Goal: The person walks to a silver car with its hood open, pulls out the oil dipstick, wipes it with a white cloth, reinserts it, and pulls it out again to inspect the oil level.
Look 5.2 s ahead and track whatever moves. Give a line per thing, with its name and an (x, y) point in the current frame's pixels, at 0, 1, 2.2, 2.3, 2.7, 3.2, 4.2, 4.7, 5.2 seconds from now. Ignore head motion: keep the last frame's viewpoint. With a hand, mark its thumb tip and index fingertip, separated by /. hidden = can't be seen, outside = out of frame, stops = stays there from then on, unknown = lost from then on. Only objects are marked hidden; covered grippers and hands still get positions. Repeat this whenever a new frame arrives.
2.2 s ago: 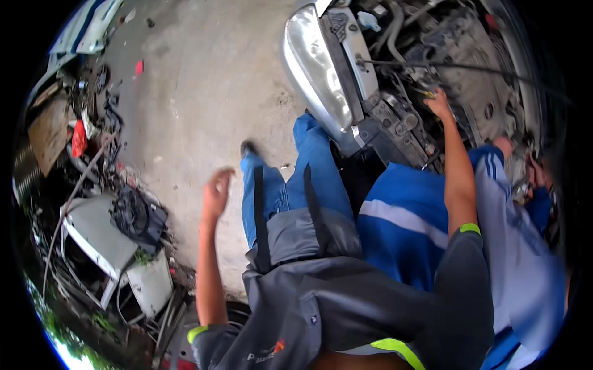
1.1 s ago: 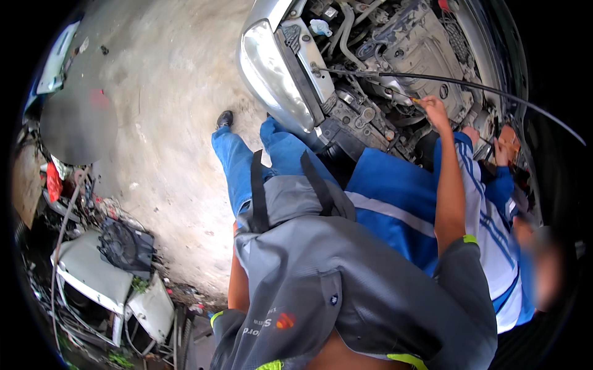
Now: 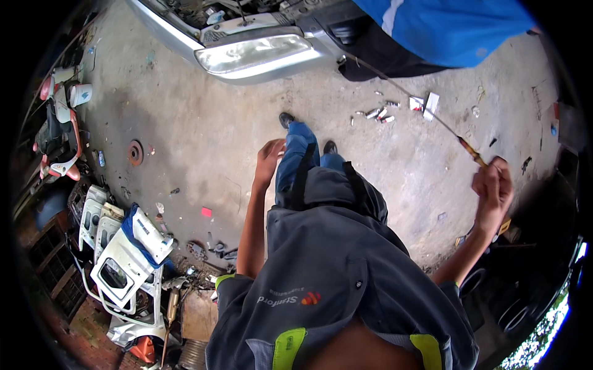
yellow-handled oil dipstick: (426, 109) (196, 205) (210, 263) (203, 260) (182, 251) (184, 211) (200, 187) (202, 202) (200, 222)
red card with a dark gray back: (206, 212) (206, 212) (206, 212) (206, 212) (206, 212) (206, 212) (209, 216) (201, 215) (187, 234)
left hand: (278, 143)/(284, 141) (169, 275)/(171, 256) (336, 260)/(339, 257) (332, 259)/(334, 257) (253, 262)/(252, 256) (213, 228)/(214, 227) (215, 212)/(217, 215) (206, 219)/(207, 219) (191, 236)/(193, 235)
right hand: (494, 166)/(488, 164) (262, 168)/(253, 172) (203, 243)/(207, 241) (199, 243)/(202, 241) (182, 241)/(185, 239) (190, 210)/(191, 210) (201, 201)/(202, 199) (204, 207)/(204, 205) (205, 223)/(206, 223)

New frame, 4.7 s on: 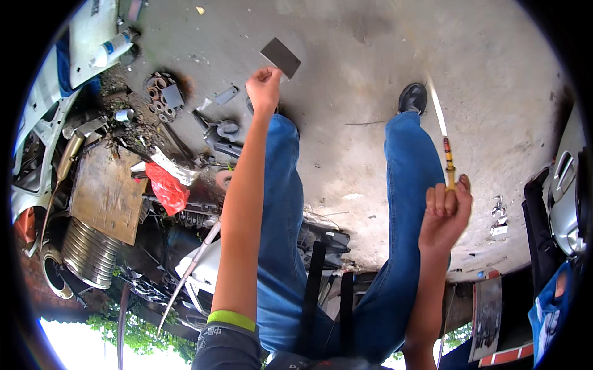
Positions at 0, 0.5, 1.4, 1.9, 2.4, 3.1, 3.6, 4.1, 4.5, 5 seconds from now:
yellow-handled oil dipstick: (443, 129) (388, 177) hidden hidden hidden hidden hidden hidden hidden hidden
red card with a dark gray back: (280, 57) (266, 115) hidden hidden hidden hidden hidden hidden hidden hidden
left hand: (276, 71)/(276, 72) (249, 132)/(257, 134) unknown
right hand: (460, 185)/(459, 174) (421, 225)/(419, 219) unknown

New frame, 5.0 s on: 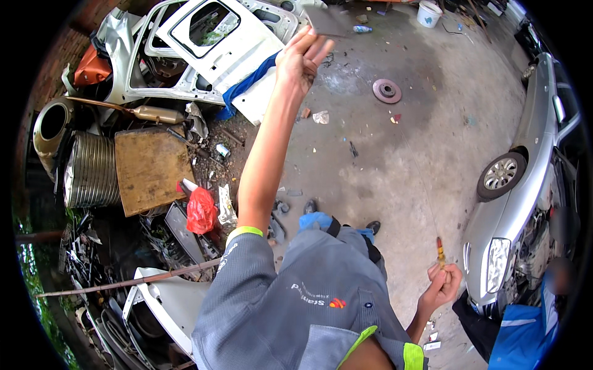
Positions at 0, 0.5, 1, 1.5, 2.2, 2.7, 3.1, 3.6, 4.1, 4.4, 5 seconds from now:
yellow-handled oil dipstick: (439, 242) (448, 175) (424, 161) (412, 265) (393, 325) (397, 325) (400, 325) (404, 324) (506, 329) (499, 331) (512, 313)
red card with a dark gray back: (325, 22) (345, 146) (345, 146) (345, 146) (345, 146) (345, 146) (345, 146) (345, 146) (345, 146) hidden hidden
left hand: (314, 31)/(313, 28) (319, 134)/(321, 138) (295, 232)/(292, 241) (283, 255)/(277, 260) (304, 232)/(291, 235) (338, 219)/(327, 234) (376, 160)/(366, 181) (411, 169)/(398, 163) (472, 222)/(465, 216) (513, 285)/(507, 286) (520, 322)/(516, 323)
right hand: (443, 272)/(445, 267) (444, 267)/(443, 259) (432, 264)/(431, 256) (414, 311)/(412, 312) (398, 341)/(399, 341) (415, 330)/(416, 327) (409, 335)/(410, 335) (397, 343)/(396, 340) (489, 355)/(490, 352) (489, 351)/(491, 349) (479, 356)/(481, 354)

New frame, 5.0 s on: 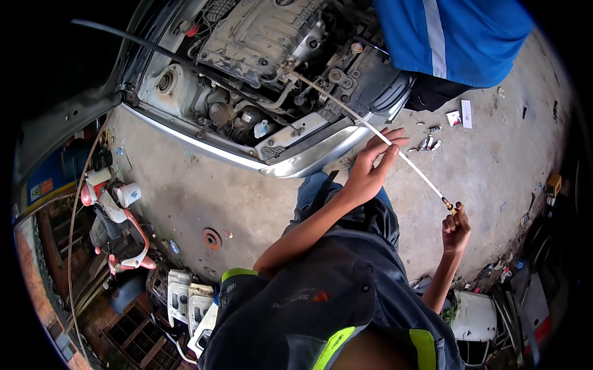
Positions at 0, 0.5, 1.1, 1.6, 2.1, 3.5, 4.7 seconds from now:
yellow-handled oil dipstick: (382, 137) (417, 182) (435, 232) (441, 257) (404, 290) (465, 289) hidden
purple and white card: hidden hidden hidden hidden hidden (501, 308) (460, 288)
left hand: (396, 149)/(404, 143) (338, 168)/(349, 163) (301, 165)/(291, 167) (351, 194)/(335, 186) (455, 221)/(438, 210) (520, 276)/(518, 271) (458, 278)/(459, 280)
right hand: (463, 209)/(459, 206) (456, 240)/(454, 237) (346, 292)/(345, 294) (411, 280)/(411, 274) (396, 293)/(395, 292) (459, 298)/(460, 296) (505, 261)/(507, 258)

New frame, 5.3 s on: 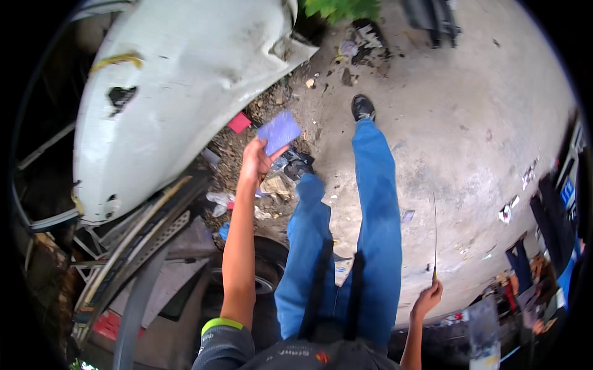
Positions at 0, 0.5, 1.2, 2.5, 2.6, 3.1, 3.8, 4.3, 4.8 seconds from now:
yellow-handled oil dipstick: (435, 245) (414, 298) (394, 326) (448, 308) (458, 308) (469, 305) (487, 288) (502, 285) (512, 276)
purple and white card: (279, 132) (234, 222) (320, 271) hidden hidden hidden hidden hidden hidden
left hand: (263, 134)/(272, 134) (226, 202)/(227, 196) (298, 268)/(290, 255) (487, 294)/(486, 284) (490, 295)/(488, 287) (501, 299)/(500, 291) (511, 280)/(513, 274) (517, 274)/(518, 268) (528, 271)/(529, 267)
right hand: (436, 284)/(433, 281) (389, 318)/(389, 313) (378, 334)/(379, 330) (444, 312)/(444, 309) (452, 313)/(453, 310) (463, 309)/(463, 309) (487, 290)/(486, 288) (500, 289)/(499, 287) (509, 282)/(508, 280)

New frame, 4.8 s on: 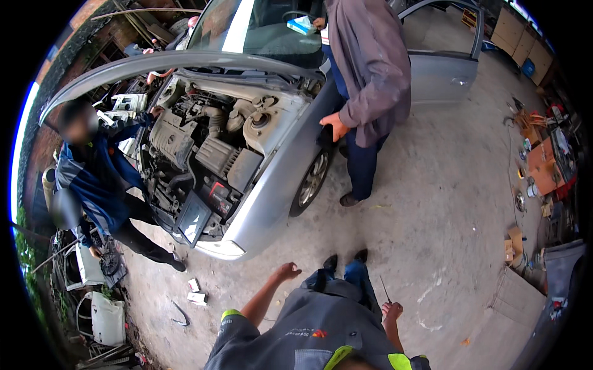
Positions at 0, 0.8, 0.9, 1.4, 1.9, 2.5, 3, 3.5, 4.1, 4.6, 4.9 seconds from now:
yellow-handled oil dipstick: (385, 291) (393, 279) (390, 287) (383, 292) (377, 296) (349, 326) (338, 321) (336, 321) (233, 309) (213, 324) (198, 316)
white tissue: hidden hidden hidden hidden hidden (264, 153) (280, 193) (224, 208) (250, 331) (228, 327) (222, 314)
left hand: (302, 272)/(297, 268) (291, 268)/(289, 279) (291, 267)/(288, 276) (294, 275)/(290, 274) (280, 287)/(282, 285) (265, 278)/(266, 276) (272, 204)/(265, 189) (191, 221)/(188, 220) (241, 327)/(243, 330) (219, 332)/(221, 327) (209, 321)/(212, 315)
right hand: (394, 302)/(394, 302) (400, 288)/(400, 287) (397, 295)/(397, 294) (392, 299)/(392, 298) (386, 303)/(386, 302) (359, 333)/(359, 330) (349, 330)/(349, 328) (344, 336)/(344, 333) (276, 334)/(273, 332) (245, 342)/(244, 341) (226, 339)/(225, 338)

